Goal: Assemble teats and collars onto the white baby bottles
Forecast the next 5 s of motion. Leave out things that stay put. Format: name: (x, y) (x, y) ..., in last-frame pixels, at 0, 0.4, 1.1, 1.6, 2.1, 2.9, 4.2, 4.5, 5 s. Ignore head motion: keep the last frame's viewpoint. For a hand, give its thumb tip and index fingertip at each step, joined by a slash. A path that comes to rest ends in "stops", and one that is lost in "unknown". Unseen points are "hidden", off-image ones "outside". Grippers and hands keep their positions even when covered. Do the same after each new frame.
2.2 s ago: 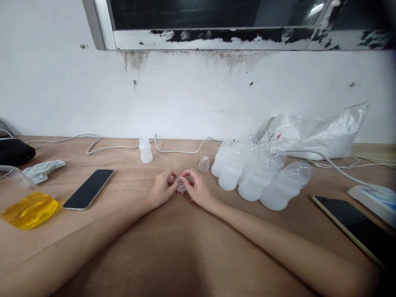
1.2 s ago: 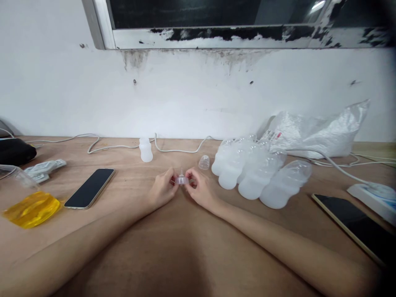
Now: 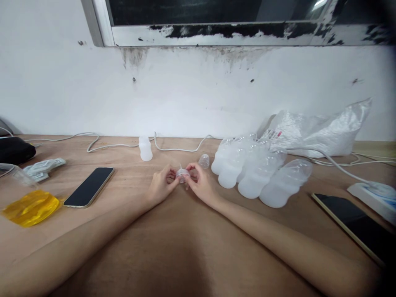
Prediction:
white baby bottle: (145, 149) (145, 149) (157, 154) (166, 170) (167, 171) (175, 181) (176, 176) stops
clear teat with collar: (182, 174) (182, 173) (193, 172) (196, 174) (196, 174) (199, 178) (197, 176) stops
left hand: (181, 177)/(177, 176) (175, 178)/(176, 166) (161, 161)/(156, 151) (168, 178)/(164, 169) (169, 179)/(166, 168) (173, 191)/(177, 175) (170, 185)/(169, 162) (172, 185)/(171, 166) (170, 183)/(169, 161)
right hand: (183, 176)/(186, 172) (182, 177)/(184, 167) (190, 180)/(194, 167) (194, 180)/(195, 169) (193, 180)/(195, 170) (190, 190)/(191, 172) (192, 183)/(194, 171) stops

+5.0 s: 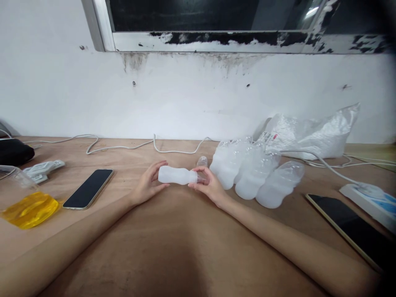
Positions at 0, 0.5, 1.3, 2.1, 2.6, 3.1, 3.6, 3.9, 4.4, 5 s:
white baby bottle: (176, 175) (177, 175) (176, 177) (177, 176) (178, 178) (174, 173) (161, 161) (161, 161) (159, 159) (164, 164)
clear teat with collar: (196, 177) (196, 176) (196, 178) (196, 178) (197, 179) (193, 174) (177, 154) (177, 154) (174, 151) (180, 162)
clear bottle cap: (202, 162) (202, 162) (202, 162) (202, 162) (202, 162) (202, 162) (191, 168) (186, 171) (194, 168) (197, 168)
left hand: (169, 185)/(168, 163) (169, 186)/(166, 160) (167, 181)/(168, 168) (166, 181)/(167, 168) (168, 188)/(167, 173) (166, 179)/(164, 167) (154, 165)/(156, 159) (154, 165)/(156, 159) (152, 163)/(155, 158) (156, 165)/(159, 163)
right hand: (190, 185)/(194, 172) (190, 185)/(194, 171) (189, 186)/(193, 173) (190, 187)/(193, 173) (191, 188)/(193, 173) (189, 184)/(191, 164) (197, 167)/(196, 158) (190, 175)/(185, 169) (197, 173)/(196, 163) (202, 169)/(199, 166)

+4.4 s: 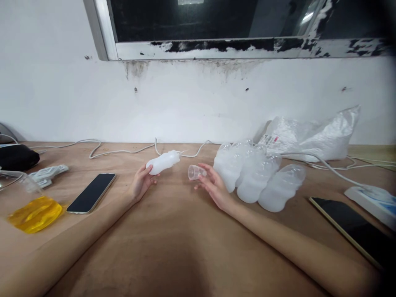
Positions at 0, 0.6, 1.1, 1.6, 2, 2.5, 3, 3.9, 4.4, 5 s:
white baby bottle: (161, 163) (166, 169) (173, 177) (175, 182) (178, 182) (178, 176) (182, 173) (213, 172) stops
clear teat with collar: (176, 156) (182, 167) (190, 178) (192, 183) (196, 181) (191, 163) (183, 157) (217, 156) stops
clear bottle cap: (196, 172) (199, 173) (199, 179) (200, 182) (204, 180) (192, 161) (183, 154) (218, 152) stops
left hand: (155, 167)/(158, 162) (158, 170)/(161, 167) (165, 177)/(166, 173) (166, 180)/(168, 177) (171, 187)/(172, 178) (175, 191)/(171, 178) (185, 187)/(181, 175) (214, 187)/(210, 178) (192, 192)/(193, 174) (168, 220)/(178, 198)
right hand: (199, 177)/(198, 168) (203, 173)/(201, 171) (196, 182)/(197, 174) (196, 187)/(195, 178) (196, 186)/(197, 175) (195, 188)/(198, 166) (178, 229)/(171, 225) (179, 225)/(172, 225) (194, 210)/(184, 198) (196, 227)/(182, 206)

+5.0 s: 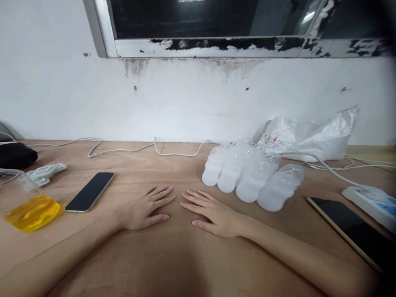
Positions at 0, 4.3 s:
left hand: (167, 218)/(177, 196) (163, 190)/(168, 175)
right hand: (195, 225)/(181, 204) (200, 190)/(192, 168)

